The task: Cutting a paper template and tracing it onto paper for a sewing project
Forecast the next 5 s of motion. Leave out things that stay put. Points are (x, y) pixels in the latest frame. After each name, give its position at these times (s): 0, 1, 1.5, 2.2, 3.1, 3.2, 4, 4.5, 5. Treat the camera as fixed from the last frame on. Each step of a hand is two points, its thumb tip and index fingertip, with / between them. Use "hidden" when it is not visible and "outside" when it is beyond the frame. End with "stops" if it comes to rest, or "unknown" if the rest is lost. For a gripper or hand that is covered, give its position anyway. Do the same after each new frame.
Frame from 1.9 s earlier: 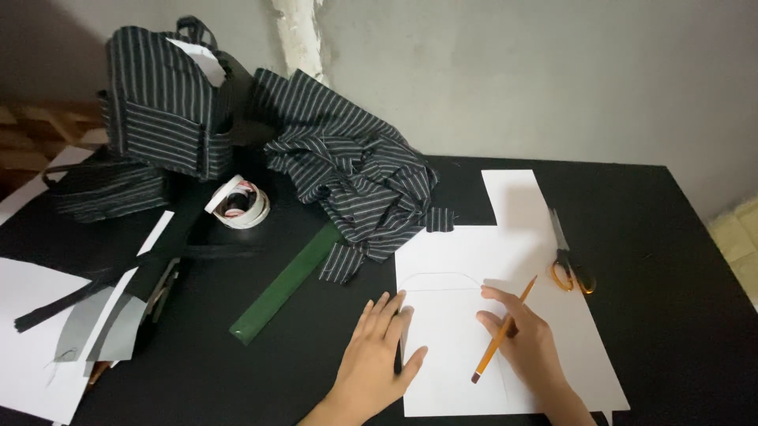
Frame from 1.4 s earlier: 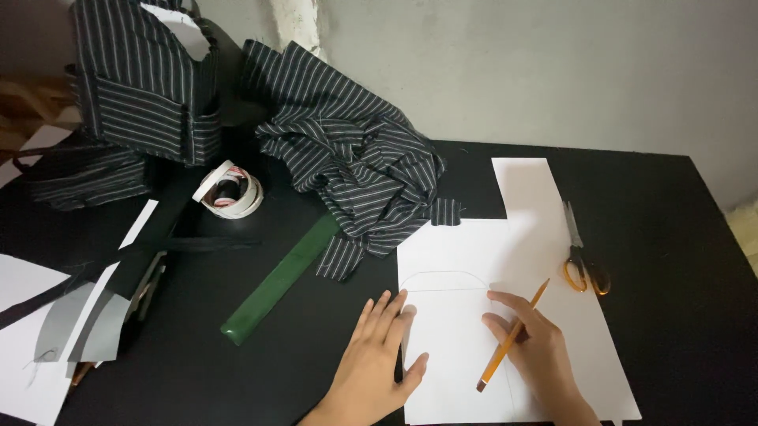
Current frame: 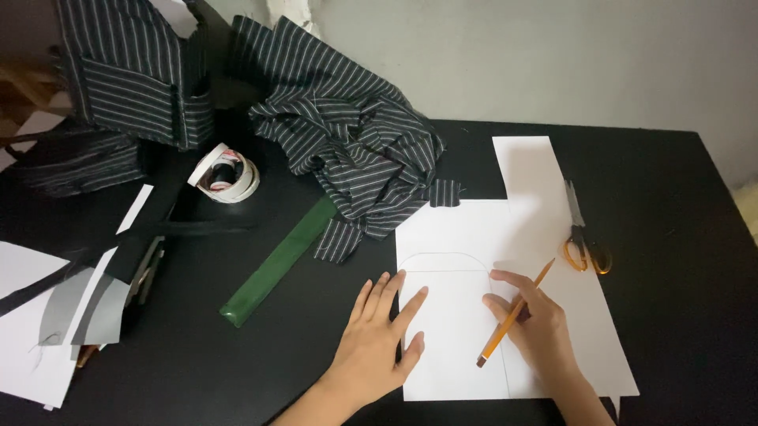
orange pencil: (515, 312) (509, 319) (510, 321) (556, 268) (515, 230) (508, 228) (456, 222) (575, 267) (553, 260)
white paper template with rounded top: (450, 325) (449, 325) (450, 325) (453, 326) (452, 323) (451, 323) (452, 323) (444, 329) (335, 342)
left hand: (420, 335)/(427, 289) (441, 324)/(440, 282) (473, 333)/(458, 282) (476, 331)/(474, 282) (474, 330)/(472, 282) (474, 330)/(472, 282) (473, 331)/(468, 285) (467, 339)/(465, 289) (340, 351)/(341, 301)
right hand: (487, 305)/(491, 282) (489, 306)/(486, 286) (489, 305)/(488, 287) (510, 247)/(514, 279) (483, 232)/(507, 255) (478, 230)/(505, 251) (428, 225)/(451, 245) (545, 238)/(526, 258) (511, 264)/(506, 298)

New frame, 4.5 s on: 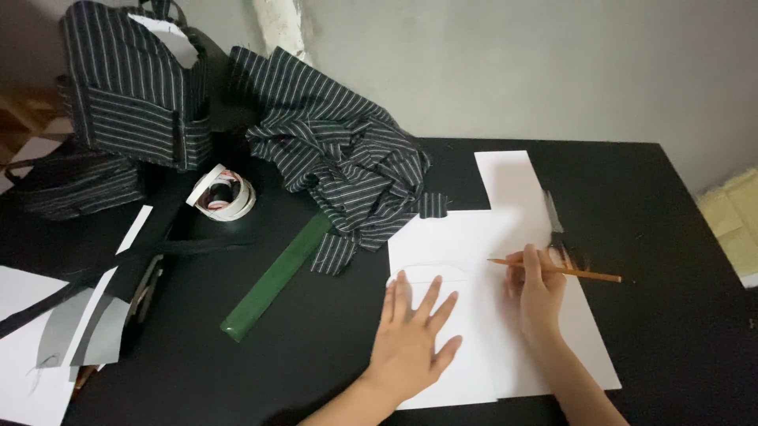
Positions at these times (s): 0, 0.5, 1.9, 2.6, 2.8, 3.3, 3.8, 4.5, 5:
orange pencil: (554, 270) (533, 263) (304, 321) stops
white paper template with rounded top: (437, 335) (333, 358) (328, 350) stops
large L-shaped white paper sheet: (494, 290) (494, 290) (494, 290) (502, 300) (494, 314) (480, 257) (496, 239) (391, 163) (371, 158)
orange-handled scissors: (557, 234) (557, 234) (564, 241) (600, 250) (645, 244) (743, 297) (598, 403) (500, 355) (491, 309)
left hand: (459, 341)/(455, 294) (340, 358)/(340, 309) (383, 307)/(382, 283) (462, 340)/(460, 331) (473, 384)/(470, 372) (421, 307)/(411, 322) (425, 295)/(410, 321) (342, 272)/(332, 290) (322, 256)/(327, 285)
right hand: (526, 244)/(510, 264) (496, 269)/(493, 301) (562, 264)/(576, 267) (599, 272)/(613, 291) (634, 267)/(634, 266) (728, 286)/(680, 299) (567, 415)/(557, 410) (490, 361)/(494, 409) (472, 322)/(503, 358)

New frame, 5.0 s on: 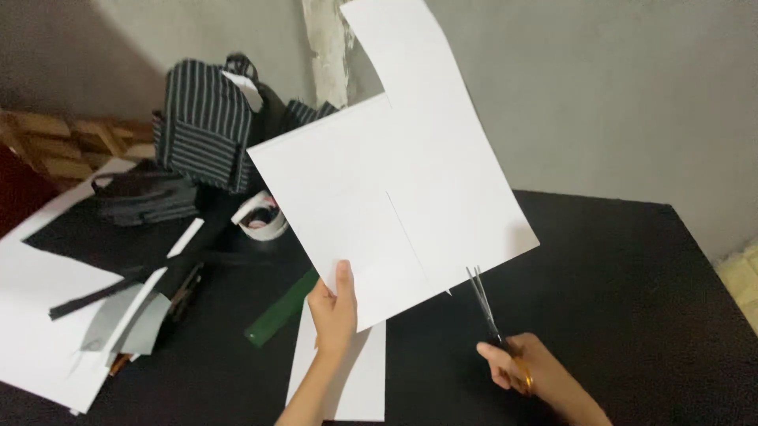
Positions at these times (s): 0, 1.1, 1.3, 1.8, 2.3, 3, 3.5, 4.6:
orange-handled scissors: (496, 336) (471, 350) stops
left hand: (343, 267)/(344, 296) (352, 273)/(337, 311) (351, 273)/(347, 304) (351, 273)/(336, 311) stops
right hand: (478, 347)/(507, 385) (452, 369)/(499, 402) stops

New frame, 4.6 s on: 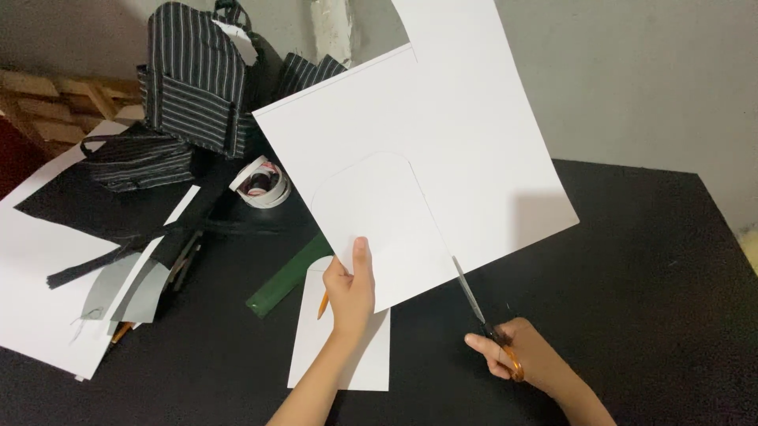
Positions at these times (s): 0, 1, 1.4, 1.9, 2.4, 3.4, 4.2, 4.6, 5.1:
large L-shaped white paper sheet: (416, 159) (416, 153) (417, 155) (418, 156) (420, 155) (421, 156) (433, 162) stops
left hand: (361, 240)/(344, 279) (361, 239)/(345, 278) (362, 240)/(349, 278) (362, 240)/(351, 279) (363, 240)/(348, 279) (364, 242)/(354, 279) (373, 245)/(370, 281) (371, 244)/(376, 260) (371, 244)/(377, 252)

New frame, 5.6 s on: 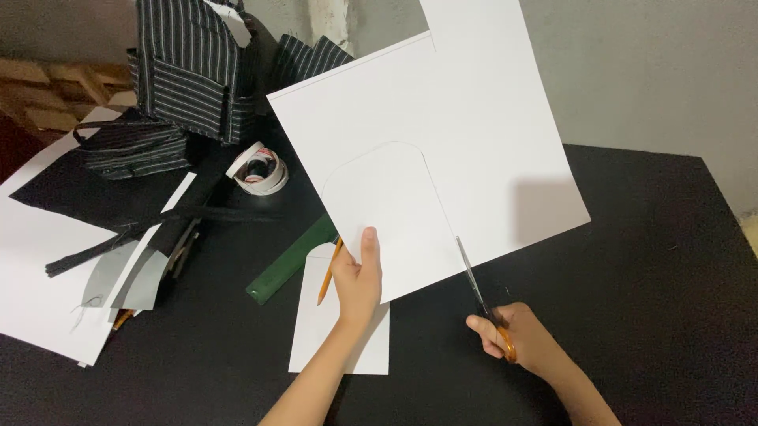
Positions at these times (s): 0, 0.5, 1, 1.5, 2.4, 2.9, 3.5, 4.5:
large L-shaped white paper sheet: (430, 150) (430, 151) (429, 151) (434, 151) (452, 158) (453, 160) (457, 161) (469, 167)
left hand: (369, 232)/(369, 268) (369, 233)/(368, 270) (369, 232)/(373, 251) (371, 233)/(375, 239) (383, 236)/(376, 275) (383, 236)/(374, 275) (385, 237)/(381, 270) (394, 241)/(379, 275)
right hand: (463, 318)/(502, 353) (465, 321)/(505, 354) (465, 324)/(503, 353) (460, 318)/(502, 353) (462, 309)/(499, 341) (463, 310)/(501, 341) (462, 312)/(509, 340) (461, 305)/(500, 336)

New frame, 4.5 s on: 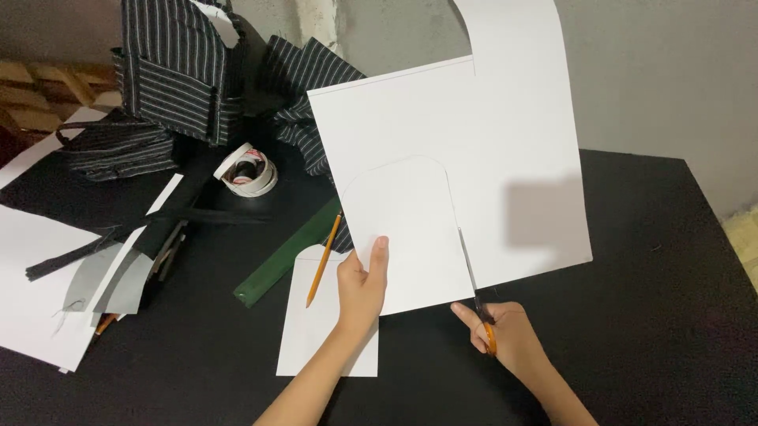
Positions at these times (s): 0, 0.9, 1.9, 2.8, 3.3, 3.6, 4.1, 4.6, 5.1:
large L-shaped white paper sheet: (457, 169) (454, 170) (470, 180) (468, 182) (479, 188) (483, 190) (479, 193) (483, 196) (489, 201)
left hand: (383, 243)/(368, 277) (382, 242)/(370, 275) (393, 248)/(380, 280) (393, 249)/(381, 280) (399, 251)/(389, 281) (403, 253)/(390, 282) (402, 254)/(398, 273) (406, 254)/(404, 273) (411, 259)/(385, 288)
right hand: (451, 307)/(489, 337) (450, 309)/(488, 340) (485, 337)/(495, 329) (480, 336)/(493, 331) (486, 335)/(485, 342) (484, 330)/(488, 340) (482, 332)/(486, 346) (474, 319)/(483, 336) (477, 313)/(488, 337)

